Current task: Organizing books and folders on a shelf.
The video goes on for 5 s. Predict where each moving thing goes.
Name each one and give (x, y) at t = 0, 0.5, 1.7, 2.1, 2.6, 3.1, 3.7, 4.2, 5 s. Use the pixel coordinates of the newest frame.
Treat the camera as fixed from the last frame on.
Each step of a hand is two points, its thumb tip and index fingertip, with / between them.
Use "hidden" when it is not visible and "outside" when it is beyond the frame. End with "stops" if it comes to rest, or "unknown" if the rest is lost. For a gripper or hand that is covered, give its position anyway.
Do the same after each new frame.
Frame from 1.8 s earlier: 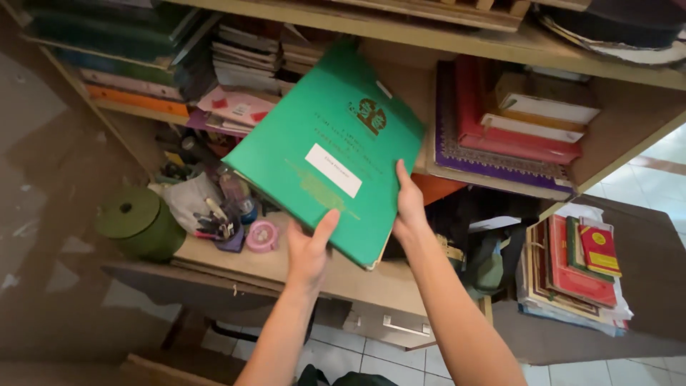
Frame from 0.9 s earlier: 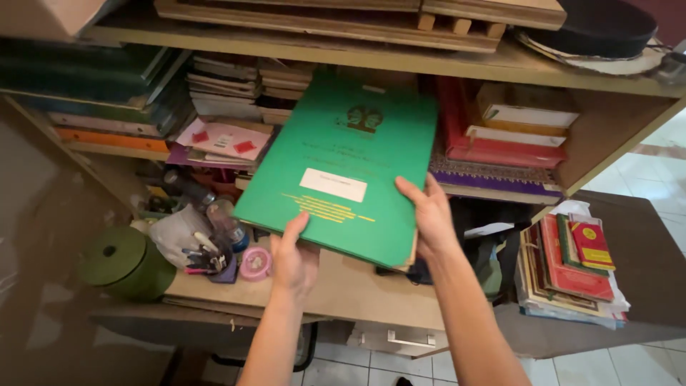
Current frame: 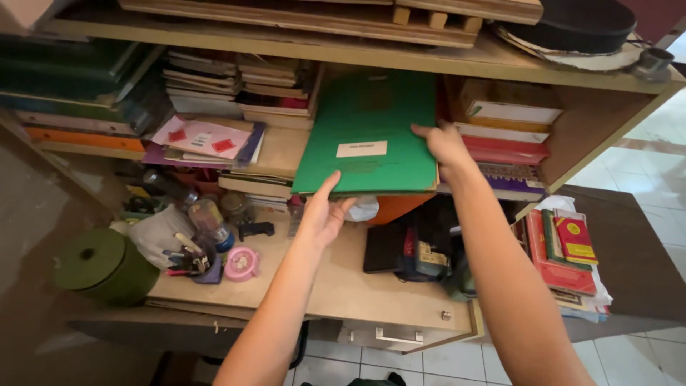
green report folders with gold emblem: (370, 131) (368, 138) (328, 292) (307, 298) (307, 290) (304, 283) (311, 276) stops
stack of small red and yellow books: (561, 251) (561, 251) (561, 251) (561, 251) (561, 251) (561, 251) (561, 251) (562, 239) (647, 264)
left hand: (336, 174)/(340, 168) (331, 182)/(335, 174) (234, 299)/(250, 292) (223, 312)/(228, 310) (231, 308)/(222, 310) (348, 269)/(342, 252) (543, 257)/(504, 242) (560, 226)/(519, 229) (672, 255)/(607, 227)
right hand: (414, 125)/(416, 120) (409, 136)/(425, 127) (399, 309)/(387, 307) (369, 313)/(357, 310) (362, 311)/(353, 309) (411, 292)/(409, 288) (630, 258)/(628, 258) (610, 220)/(594, 246) outside/(671, 252)

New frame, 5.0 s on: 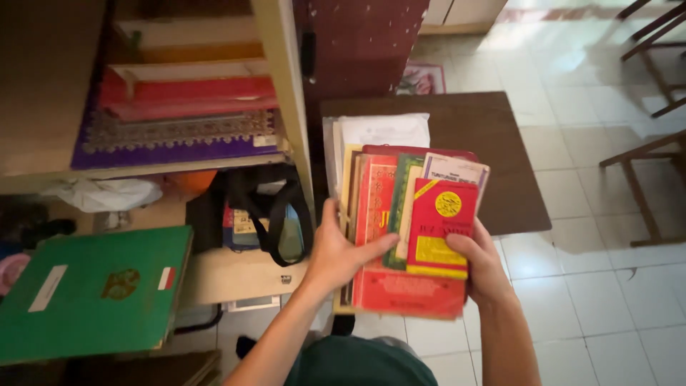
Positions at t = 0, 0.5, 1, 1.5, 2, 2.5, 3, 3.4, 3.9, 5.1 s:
stack of small red and yellow books: (413, 231) (162, 258) outside outside outside outside (24, 42) outside (61, 33) (41, 8)
left hand: (392, 238)/(352, 199) (43, 295)/(42, 236) outside outside outside (23, 141)/outside (22, 116)/outside (23, 101)/outside outside outside
right hand: (451, 236)/(446, 209) (174, 255)/(185, 214) outside outside/(30, 88) outside outside outside outside outside (10, 190)/outside

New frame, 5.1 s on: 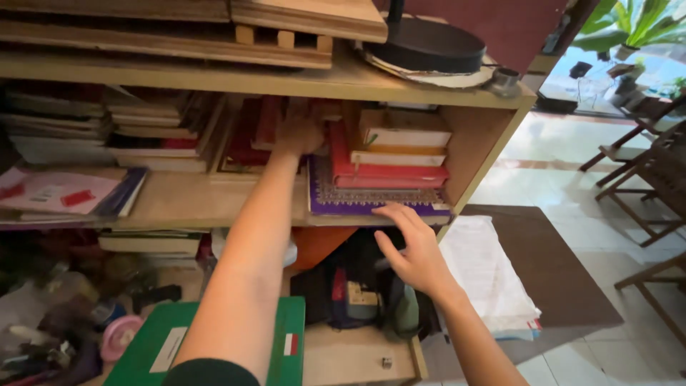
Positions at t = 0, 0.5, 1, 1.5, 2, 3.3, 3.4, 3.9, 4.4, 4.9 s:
green report folders with gold emblem: (204, 348) (204, 348) (218, 364) (220, 375) (213, 361) (239, 189) (232, 161) (267, 133) (293, 118) (291, 110)
stack of small red and yellow books: (273, 131) (287, 138) (270, 168) stops
left hand: (324, 123)/(318, 99) (291, 175)/(266, 141) (182, 343)/(156, 336) (148, 380)/(136, 385) outside (88, 200)/(137, 184) (47, 179)/(122, 167) (158, 142)/(180, 135) (215, 144)/(228, 137) (214, 146)/(192, 149)
right hand: (379, 235)/(378, 211) (359, 255)/(362, 205) (304, 325)/(317, 318) (289, 358)/(292, 353) (321, 309)/(320, 283) (339, 189)/(327, 179) (331, 183)/(320, 175) (322, 146)/(320, 139) (334, 113)/(337, 108) (322, 122)/(317, 124)

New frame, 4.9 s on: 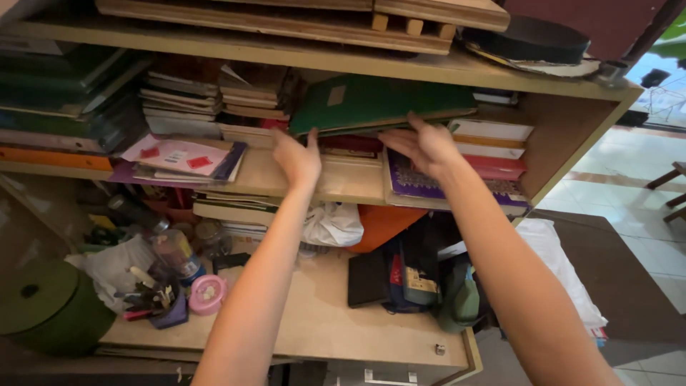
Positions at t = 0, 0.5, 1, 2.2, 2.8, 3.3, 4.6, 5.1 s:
green report folders with gold emblem: (375, 104) (378, 107) (365, 124) stops
bundle of papers in plastic sleeves: (557, 273) (557, 273) (557, 273) (552, 270) (556, 275) (558, 282) (572, 305) (577, 313)
left hand: (312, 131)/(291, 133) (303, 131)/(292, 124) (490, 247)/(486, 203) (536, 298)/(517, 284) (535, 307)/(519, 293) (531, 302)/(511, 286) (538, 315)/(516, 305) (548, 316)/(532, 305)
right hand: (413, 113)/(404, 116) (413, 118)/(408, 112) (474, 199)/(431, 190) (589, 293)/(596, 291) (604, 302)/(606, 298) (588, 303)/(598, 297) (607, 317)/(595, 307) (607, 321)/(591, 308)

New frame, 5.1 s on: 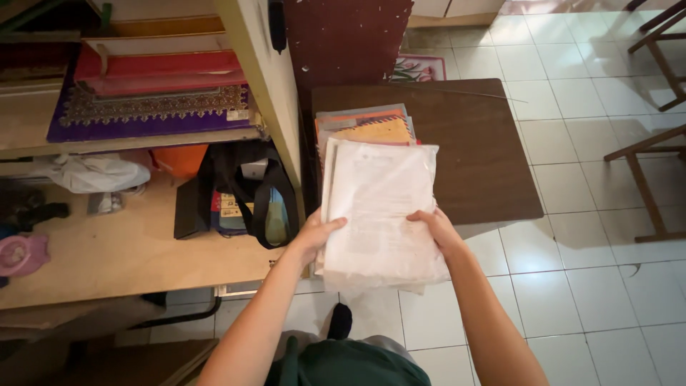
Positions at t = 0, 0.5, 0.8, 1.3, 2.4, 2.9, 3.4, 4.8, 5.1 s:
bundle of papers in plastic sleeves: (379, 212) (392, 193) (388, 198) (388, 201) (428, 166) (409, 157) (409, 161) outside outside
left hand: (346, 220)/(342, 208) (359, 207)/(339, 193) (340, 199)/(317, 183) (342, 212)/(316, 196) (360, 199)/(348, 168) (370, 174)/(338, 122) (364, 171)/(353, 146) outside outside
right hand: (410, 216)/(409, 201) (418, 188)/(427, 180) (415, 199)/(437, 192) (410, 207)/(424, 205) (438, 212)/(448, 190) (426, 193)/(436, 168) (425, 194)/(433, 176) outside outside

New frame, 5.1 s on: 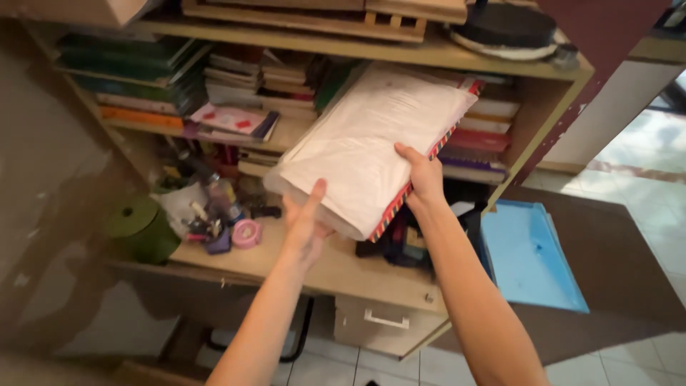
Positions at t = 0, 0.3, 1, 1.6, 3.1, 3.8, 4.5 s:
bundle of papers in plastic sleeves: (373, 148) (391, 123) (390, 90) (379, 79) (363, 77) (379, 86) hidden
left hand: (322, 184)/(303, 174) (338, 147)/(326, 135) (320, 102)/(294, 89) (322, 114)/(333, 94) (329, 107)/(333, 87) (480, 297)/(498, 263) (507, 285)/(485, 278)
right hand: (398, 147)/(401, 137) (401, 119)/(410, 112) (387, 107)/(385, 114) (384, 96)/(380, 102) (388, 88)/(381, 75) (538, 263)/(493, 236) (581, 287)/(595, 287)

